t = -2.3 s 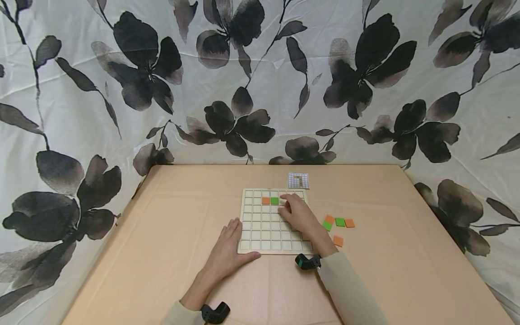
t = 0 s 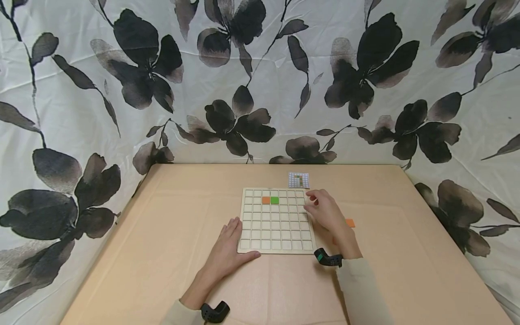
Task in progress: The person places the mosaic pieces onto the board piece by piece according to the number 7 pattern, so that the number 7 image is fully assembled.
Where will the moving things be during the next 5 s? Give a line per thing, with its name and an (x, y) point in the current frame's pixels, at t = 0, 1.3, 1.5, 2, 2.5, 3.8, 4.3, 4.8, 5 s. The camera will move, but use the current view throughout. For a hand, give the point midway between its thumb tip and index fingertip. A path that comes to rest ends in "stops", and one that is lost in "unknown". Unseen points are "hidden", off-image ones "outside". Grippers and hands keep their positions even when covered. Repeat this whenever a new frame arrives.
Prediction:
right hand: (305, 201) (317, 206) (317, 207) (319, 209) (320, 212) (325, 218) stops

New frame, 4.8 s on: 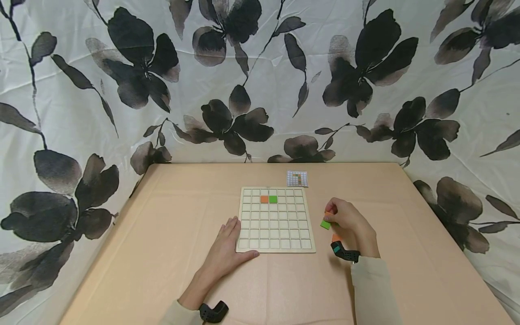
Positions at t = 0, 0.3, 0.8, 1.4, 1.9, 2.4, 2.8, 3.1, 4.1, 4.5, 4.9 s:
orange square mosaic tile: (328, 215) (328, 214) (329, 209) (328, 206) (327, 204) (324, 203) (322, 203) (322, 203) (322, 198) stops
right hand: (325, 217) (325, 217) (324, 212) (324, 208) (323, 205) (322, 204) (320, 205) (319, 204) stops

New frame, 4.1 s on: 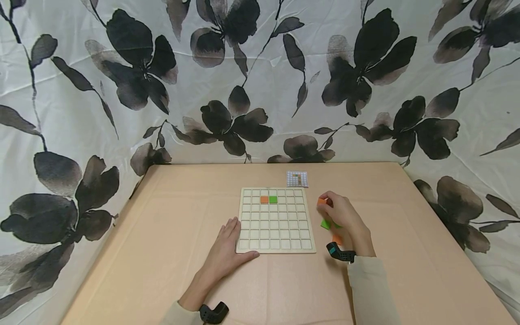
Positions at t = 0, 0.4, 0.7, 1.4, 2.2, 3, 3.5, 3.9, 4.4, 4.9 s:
orange square mosaic tile: (322, 201) (321, 202) (319, 203) (312, 202) (303, 200) (299, 201) (298, 200) (298, 205) stops
right hand: (319, 204) (318, 204) (318, 204) (311, 201) (303, 199) (298, 201) (298, 201) (297, 200) (296, 201) (293, 202)

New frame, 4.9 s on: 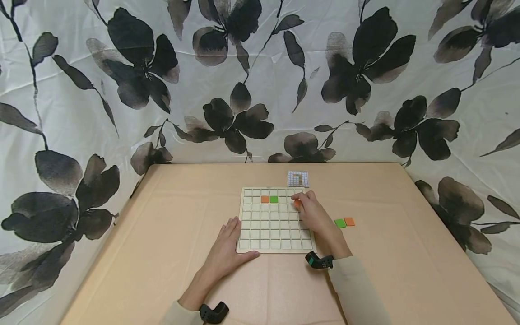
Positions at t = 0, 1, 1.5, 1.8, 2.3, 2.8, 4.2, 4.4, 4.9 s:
orange square mosaic tile: (297, 205) (287, 202) (285, 199) stops
right hand: (294, 202) (286, 201) (285, 197) (284, 196) (282, 197) (282, 198) (282, 203) stops

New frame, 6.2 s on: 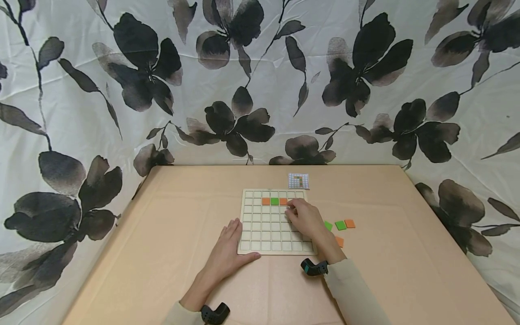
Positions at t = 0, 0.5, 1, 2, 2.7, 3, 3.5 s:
right hand: (285, 209) (284, 210) (284, 209) (285, 206) (288, 204) (291, 202) (297, 199)

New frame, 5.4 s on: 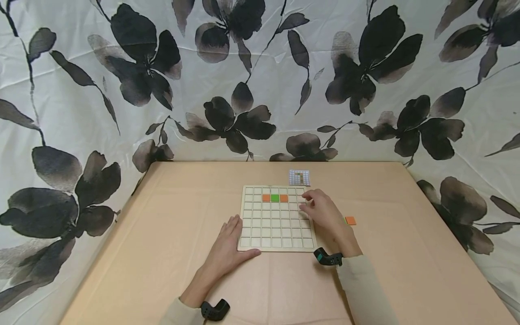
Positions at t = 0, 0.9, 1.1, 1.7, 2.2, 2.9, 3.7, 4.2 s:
right hand: (300, 202) (313, 202) (314, 204) (315, 214) (317, 213) (318, 214) (321, 218) (325, 225)

